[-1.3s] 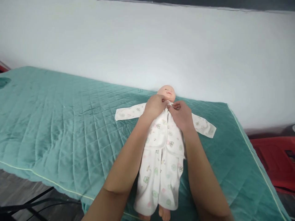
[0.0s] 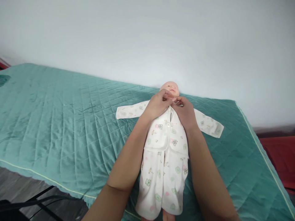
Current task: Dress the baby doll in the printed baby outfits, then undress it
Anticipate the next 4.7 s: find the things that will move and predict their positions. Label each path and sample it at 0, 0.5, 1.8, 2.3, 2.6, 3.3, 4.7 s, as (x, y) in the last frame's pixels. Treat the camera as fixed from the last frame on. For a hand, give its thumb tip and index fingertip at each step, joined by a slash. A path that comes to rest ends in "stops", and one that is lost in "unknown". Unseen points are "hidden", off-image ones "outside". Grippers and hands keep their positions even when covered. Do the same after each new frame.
left hand: (173, 99)/(173, 97) (166, 103)/(171, 98) (168, 110)/(171, 112) (171, 109)/(171, 110) (170, 111)/(170, 109) (172, 112)/(171, 108) (173, 131)/(170, 129)
right hand: (171, 103)/(172, 101) (172, 105)/(173, 100) (172, 116)/(175, 115) (175, 112)/(175, 112) (172, 114)/(172, 111) (167, 120)/(168, 109) (169, 125)/(174, 137)

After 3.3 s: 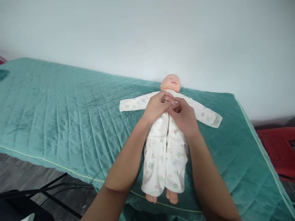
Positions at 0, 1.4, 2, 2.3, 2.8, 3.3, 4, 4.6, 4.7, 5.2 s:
left hand: (174, 102)/(173, 98) (176, 117)/(173, 117) (174, 116)/(171, 116) (174, 119)/(172, 118) (168, 119)/(171, 115) (157, 102)/(159, 101) (128, 109)/(125, 98) (121, 102)/(120, 99) (121, 102)/(118, 96) (121, 103)/(112, 91)
right hand: (169, 110)/(170, 100) (172, 113)/(176, 124) (174, 110)/(174, 116) (174, 111)/(176, 113) (170, 118)/(174, 114) (186, 103)/(186, 104) unknown

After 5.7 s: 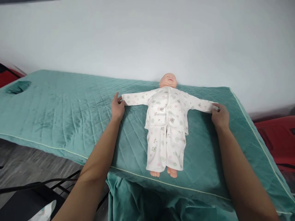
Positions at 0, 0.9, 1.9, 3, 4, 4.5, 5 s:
white baby garment with teal print: (44, 212) (44, 212) (44, 212) (44, 212) hidden hidden (168, 144)
left hand: (124, 102)/(118, 92) (138, 119)/(141, 114) (145, 177)/(148, 177) (165, 175)/(167, 173) unknown
right hand: (213, 110)/(211, 106) (185, 129)/(182, 123) (168, 182)/(162, 180) (185, 179)/(183, 181) (197, 147)/(197, 147) (211, 146)/(208, 144) (176, 177)/(178, 103)

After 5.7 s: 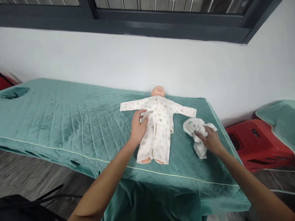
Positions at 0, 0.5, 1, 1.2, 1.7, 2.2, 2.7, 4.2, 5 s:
white baby garment with teal print: (199, 134) (192, 124) stops
left hand: (147, 117)/(147, 111) (154, 99)/(157, 97) (155, 98)/(159, 97) (155, 98)/(157, 97) (155, 99)/(159, 96) (156, 102)/(159, 101) (157, 102)/(159, 102) (156, 112)/(157, 111) (155, 109)/(155, 111)
right hand: (198, 129)/(203, 122) (174, 112)/(178, 103) (158, 100)/(158, 98) (157, 100)/(158, 97) (156, 100)/(157, 98) (158, 104)/(160, 100) (159, 109)/(159, 104) (158, 111)/(159, 105) (156, 110)/(159, 108)

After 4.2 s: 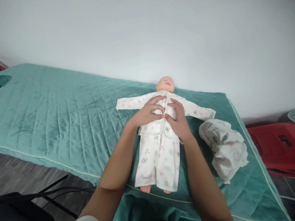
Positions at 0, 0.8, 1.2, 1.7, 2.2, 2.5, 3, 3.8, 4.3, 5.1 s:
baby doll: (162, 123) (162, 123) (162, 123) (162, 123) (162, 123) (162, 123) (163, 124) (168, 124) (172, 123) (164, 123)
left hand: (164, 117)/(165, 115) (164, 114)/(163, 115) (140, 91)/(142, 93) (134, 99)/(136, 98) (146, 100)/(148, 94) (136, 99)/(140, 96) (137, 99)/(137, 94) (132, 99)/(135, 96) (129, 103)/(131, 95) (134, 104)/(135, 94)
right hand: (166, 115)/(168, 106) (165, 114)/(168, 111) (190, 104)/(191, 108) (194, 110)/(196, 107) (182, 104)/(178, 98) (191, 102)/(187, 101) (145, 102)/(142, 101) (142, 102)/(142, 99) (147, 98)/(147, 94) (183, 102)/(181, 96)

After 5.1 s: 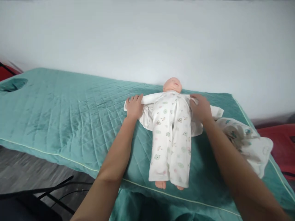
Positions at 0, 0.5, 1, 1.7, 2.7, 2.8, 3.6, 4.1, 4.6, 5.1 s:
white printed baby pants: (171, 141) (171, 141) (171, 141) (171, 141) (171, 141) (171, 141) (171, 141) (171, 141) (169, 133) (170, 139)
baby doll: (172, 122) (171, 124) (168, 124) (165, 120) (165, 121) (165, 121) (169, 117) stops
left hand: (142, 104)/(143, 94) (177, 98)/(183, 94) (193, 106)/(194, 104) (191, 103)/(193, 99) (189, 103)/(192, 97) (190, 104)/(192, 98) (155, 101)/(153, 107) (156, 99)/(157, 99) (169, 97)/(167, 90) (167, 101)/(168, 100)
right hand: (191, 101)/(189, 96) (201, 106)/(197, 99) (200, 104)/(198, 103) (204, 105)/(202, 104) (212, 105)/(213, 101) (216, 106)/(218, 100) (184, 104)/(182, 111) (187, 103)/(185, 106) (181, 104)/(182, 96) (175, 111)/(179, 95)

